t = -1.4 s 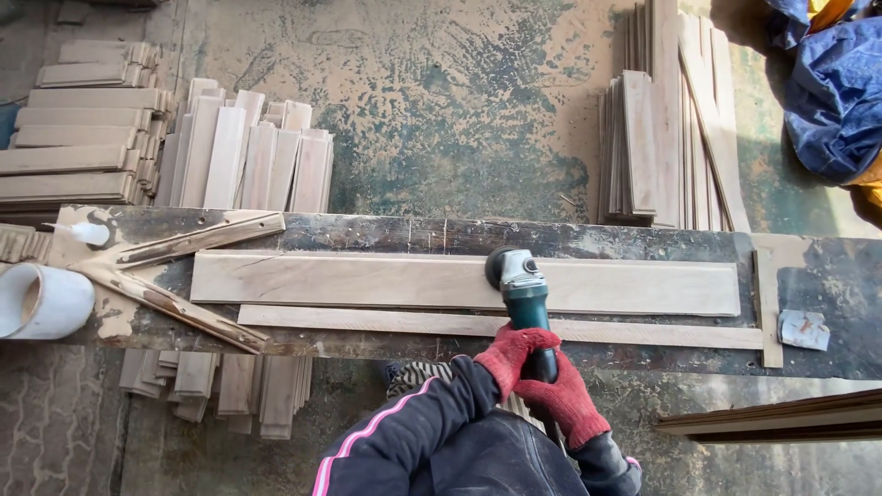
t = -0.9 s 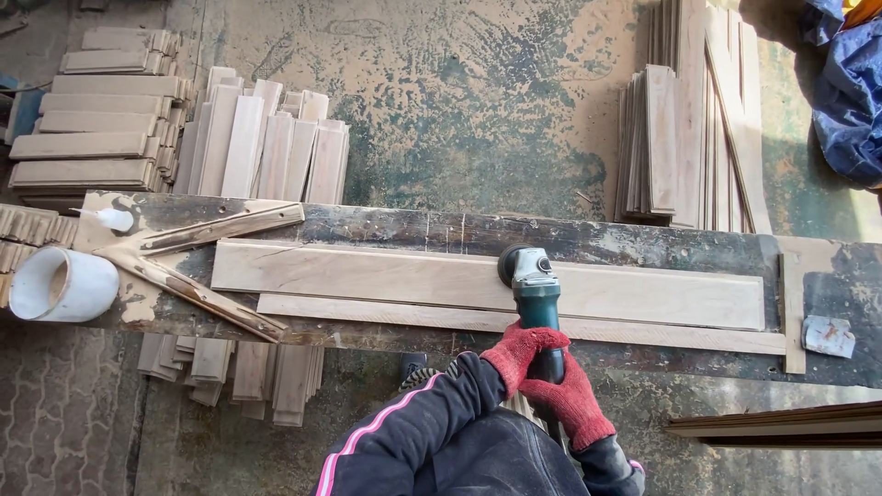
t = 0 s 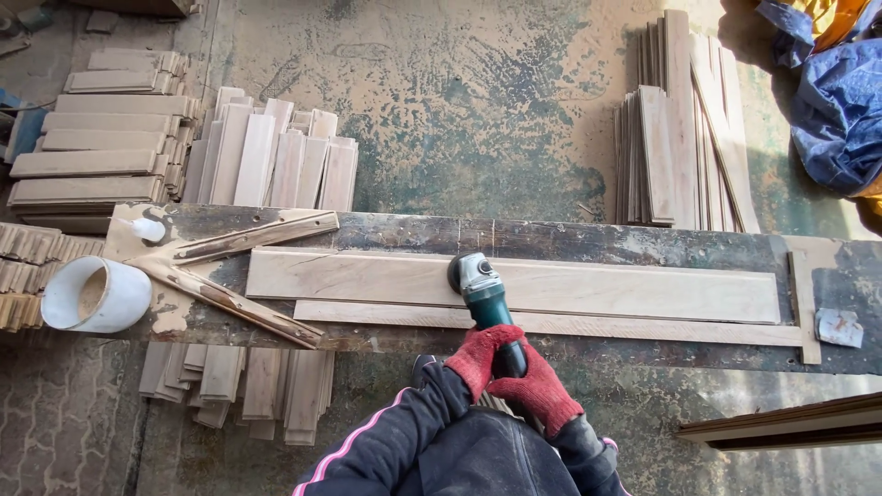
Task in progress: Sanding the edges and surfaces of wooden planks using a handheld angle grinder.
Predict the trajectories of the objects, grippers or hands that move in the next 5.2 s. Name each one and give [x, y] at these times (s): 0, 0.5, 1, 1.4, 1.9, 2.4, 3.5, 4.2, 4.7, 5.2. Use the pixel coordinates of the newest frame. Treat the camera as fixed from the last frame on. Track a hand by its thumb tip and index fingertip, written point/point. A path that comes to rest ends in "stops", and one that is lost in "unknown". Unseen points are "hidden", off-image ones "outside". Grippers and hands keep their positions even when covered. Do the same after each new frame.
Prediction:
teal and silver angle grinder: [487, 306] [518, 302] [443, 294] [563, 308] [524, 312] [513, 319] [544, 319] [548, 331] [440, 323] [427, 315]
left hand: [514, 334]/[509, 329] [543, 331]/[540, 327] [478, 310]/[470, 308] [583, 342]/[577, 334] [548, 350]/[546, 345] [538, 358]/[535, 349] [573, 357]/[566, 347] [565, 368]/[561, 361] [456, 356]/[460, 349] [450, 348]/[453, 340]
right hand: [496, 389]/[500, 348] [519, 383]/[526, 351] [443, 377]/[463, 344] [546, 386]/[557, 369] [521, 401]/[530, 372] [514, 409]/[524, 378] [541, 410]/[550, 381] [533, 419]/[545, 398] [448, 415]/[459, 378] [440, 404]/[449, 369]

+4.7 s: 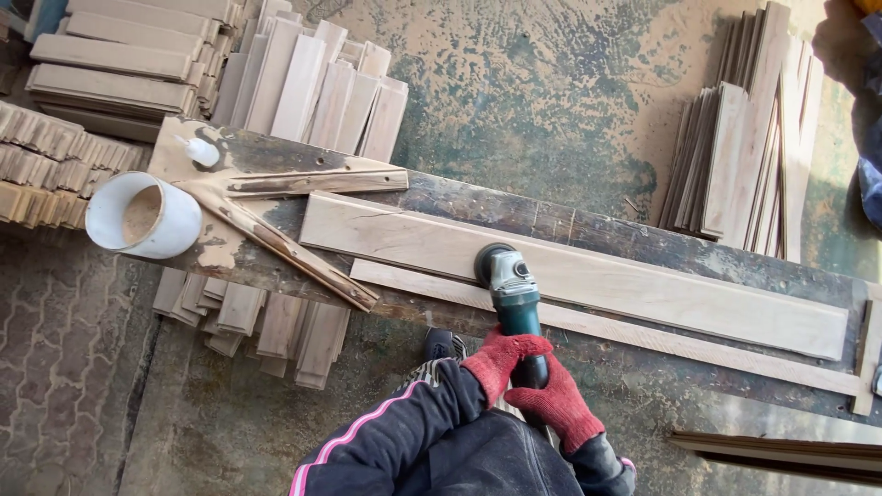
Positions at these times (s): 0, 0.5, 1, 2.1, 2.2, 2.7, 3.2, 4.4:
teal and silver angle grinder: [517, 306] [506, 296] [535, 309] [547, 284] [578, 292] [628, 307] [531, 282] [522, 280]
left hand: [543, 346]/[539, 337] [534, 336]/[529, 325] [555, 350]/[552, 341] [568, 322]/[563, 317] [600, 331]/[593, 324] [643, 347]/[634, 340] [547, 319]/[545, 312] [538, 319]/[534, 314]
right hand: [514, 398]/[522, 362] [510, 388]/[517, 352] [518, 397]/[529, 370] [528, 367]/[538, 331] [549, 372]/[559, 345] [580, 377]/[588, 364] [507, 364]/[521, 342] [496, 360]/[510, 330]

